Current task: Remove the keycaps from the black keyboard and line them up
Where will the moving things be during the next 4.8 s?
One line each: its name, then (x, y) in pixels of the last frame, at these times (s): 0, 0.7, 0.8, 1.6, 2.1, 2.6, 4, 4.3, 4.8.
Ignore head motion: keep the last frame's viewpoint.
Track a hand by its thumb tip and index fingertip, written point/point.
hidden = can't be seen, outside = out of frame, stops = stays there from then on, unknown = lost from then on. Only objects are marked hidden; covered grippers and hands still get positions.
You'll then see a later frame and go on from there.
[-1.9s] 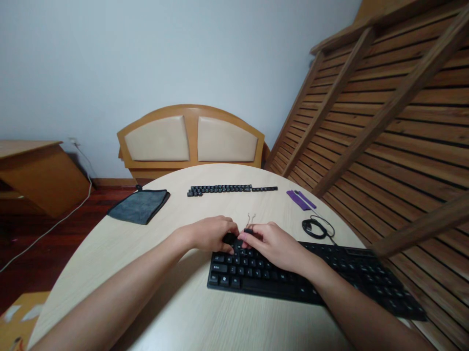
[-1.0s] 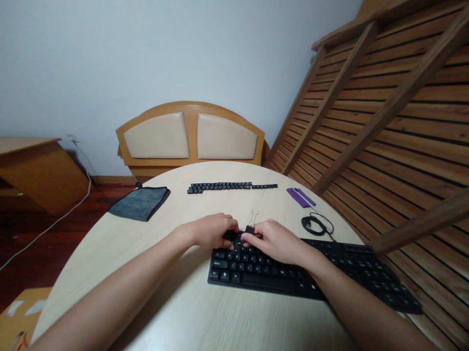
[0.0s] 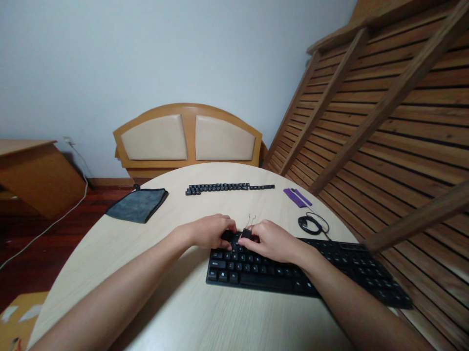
wire keycap puller with black grip: (246, 233) (252, 220) (253, 215) (256, 209) (257, 210) (254, 213) (252, 215) (252, 223) (253, 228)
black keycap: (241, 248) (243, 241) (241, 233) (243, 223) (238, 213) (205, 191) stops
left hand: (229, 248)/(236, 235) (235, 250)/(237, 234) (241, 242)/(238, 231) (242, 227)/(247, 222) (238, 216)/(242, 213) (209, 193)/(210, 190) (203, 193)/(204, 190) (224, 202)/(226, 197) (238, 239)/(240, 238)
right hand: (240, 240)/(249, 247) (241, 226)/(241, 234) (243, 220)/(242, 226) (245, 212)/(243, 219) (244, 212)/(244, 220) (242, 216)/(242, 224) (241, 219)/(240, 225) (244, 229)/(244, 232) (244, 233)/(248, 242)

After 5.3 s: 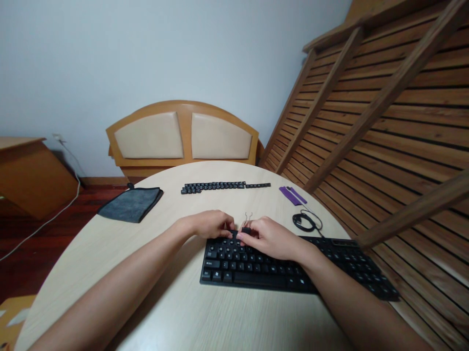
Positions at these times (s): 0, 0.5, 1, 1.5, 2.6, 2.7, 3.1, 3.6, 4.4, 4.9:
wire keycap puller with black grip: (246, 231) (245, 235) (248, 223) (255, 207) (259, 203) (259, 204) (257, 205) (255, 207) stops
black keycap: hidden (241, 248) (243, 247) (241, 222) (243, 218) (243, 216) (213, 192) (203, 191) stops
left hand: (231, 236)/(234, 235) (230, 236)/(234, 235) (231, 237)/(233, 234) (242, 226)/(239, 224) (243, 222)/(250, 219) (243, 218)/(249, 216) (213, 193)/(215, 191) (205, 192)/(206, 190) stops
right hand: (238, 236)/(242, 245) (237, 241)/(246, 248) (239, 229)/(242, 241) (244, 209)/(242, 215) (248, 202)/(245, 209) (248, 202)/(246, 210) (246, 203)/(245, 212) (243, 206)/(243, 214) stops

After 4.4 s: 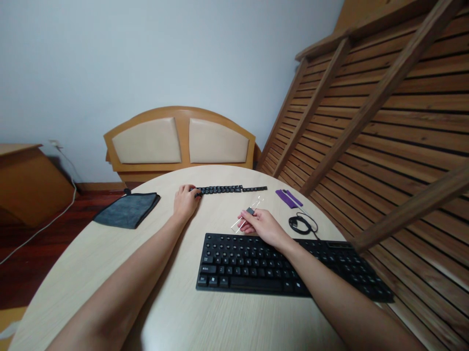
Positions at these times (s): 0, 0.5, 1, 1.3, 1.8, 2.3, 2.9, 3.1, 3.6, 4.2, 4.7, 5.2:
wire keycap puller with black grip: (250, 212) (250, 212) (249, 226) (248, 227) (246, 231) (243, 236) (248, 221) (254, 210) (255, 207) (257, 204) (256, 207) (255, 208)
black keycap: hidden hidden hidden hidden hidden (240, 250) (241, 245) (240, 228) (238, 218) (239, 217) (239, 220) (240, 222)
left hand: (199, 196)/(201, 193) (199, 197)/(201, 193) (239, 238)/(239, 234) (234, 242)/(235, 241) (231, 241)/(232, 239) (231, 240)/(233, 238) (227, 240)/(232, 238) (231, 232)/(234, 234) (239, 221)/(237, 215) (240, 221)/(243, 215) (240, 224)/(244, 219) (242, 228)/(247, 224)
right hand: (239, 211)/(239, 220) (238, 213)/(239, 222) (241, 231)/(242, 237) (239, 233)/(241, 240) (237, 235)/(239, 244) (235, 242)/(245, 250) (238, 226)/(238, 240) (243, 211)/(240, 220) (243, 209)/(238, 213) (246, 204)/(240, 210) (244, 207)/(241, 214) (245, 209)/(241, 218)

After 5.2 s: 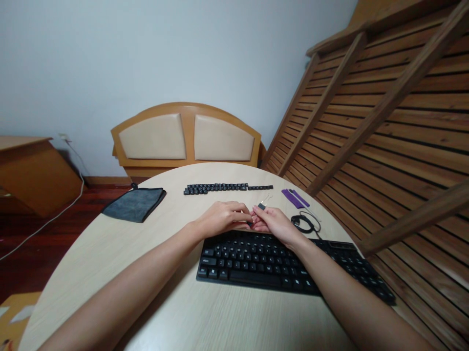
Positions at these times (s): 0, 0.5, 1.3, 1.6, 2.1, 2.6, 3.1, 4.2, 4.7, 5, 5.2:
wire keycap puller with black grip: (262, 207) (259, 209) (258, 210) (258, 211) (258, 211) (257, 213) (257, 225) (250, 235) (253, 227) (254, 222) (257, 215)
black wired keyboard: (292, 267) (292, 267) (292, 267) (292, 267) (292, 267) (292, 267) (290, 265) (283, 264) stops
black keycap: (248, 220) (224, 187) (211, 192) stops
black keycap: hidden hidden hidden hidden hidden hidden hidden hidden (248, 248) (248, 245) (248, 238)
left hand: (249, 226)/(253, 222) (226, 186)/(226, 183) (212, 192)/(212, 190) (212, 193)/(212, 191) (211, 193)/(210, 191) (217, 193)/(216, 189) (244, 240)/(242, 237) (235, 237)/(234, 233) (236, 237)/(234, 233) (236, 237)/(233, 234) (237, 237)/(237, 233)
right hand: (251, 207)/(247, 216) (248, 209)/(246, 219) (248, 210)/(246, 220) (248, 211)/(246, 221) (247, 212)/(245, 222) (246, 216)/(246, 224) (249, 231)/(252, 242) (243, 239)/(255, 249) (244, 233)/(246, 245) (245, 227)/(245, 242) (245, 220)/(245, 232)

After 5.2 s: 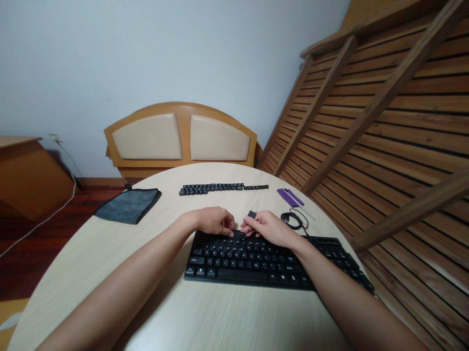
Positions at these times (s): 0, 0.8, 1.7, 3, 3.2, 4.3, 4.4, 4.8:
wire keycap puller with black grip: (252, 214) (259, 205) (258, 204) (258, 206) (256, 207) (252, 211) stops
black keycap: (243, 237) (242, 217) (242, 213) (236, 193) (223, 185) (209, 192) stops
left hand: (232, 236)/(233, 233) (242, 222)/(241, 220) (242, 217)/(248, 211) (237, 197)/(238, 191) (223, 187)/(223, 183) (210, 194)/(212, 191) stops
right hand: (240, 220)/(241, 232) (247, 204)/(243, 211) (248, 204)/(243, 212) (246, 206)/(244, 212) (245, 210)/(243, 214) (240, 215)/(241, 221) stops

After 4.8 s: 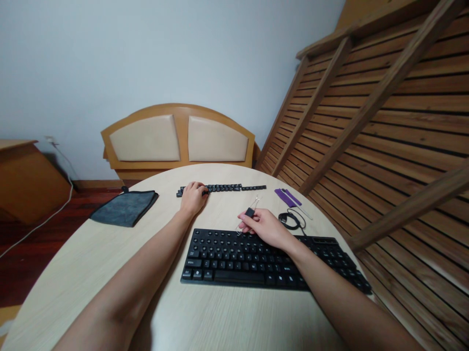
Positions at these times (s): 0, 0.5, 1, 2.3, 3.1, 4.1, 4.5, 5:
wire keycap puller with black grip: (250, 213) (252, 220) (245, 227) (248, 212) (245, 214) stops
black keycap: hidden hidden hidden (236, 232) (232, 229) (226, 208) (214, 192) (212, 194)
left hand: (207, 194)/(209, 192) (235, 221)/(232, 218) (231, 233)/(231, 231) (231, 237)/(231, 230) (230, 233)/(230, 228) (225, 211)/(229, 207) (214, 193)/(216, 191) (211, 195)/(214, 192)
right hand: (238, 216)/(238, 221) (243, 227)/(246, 237) (238, 233)/(241, 244) (237, 215)/(235, 223) (234, 216)/(230, 223) (232, 219)/(233, 230) stops

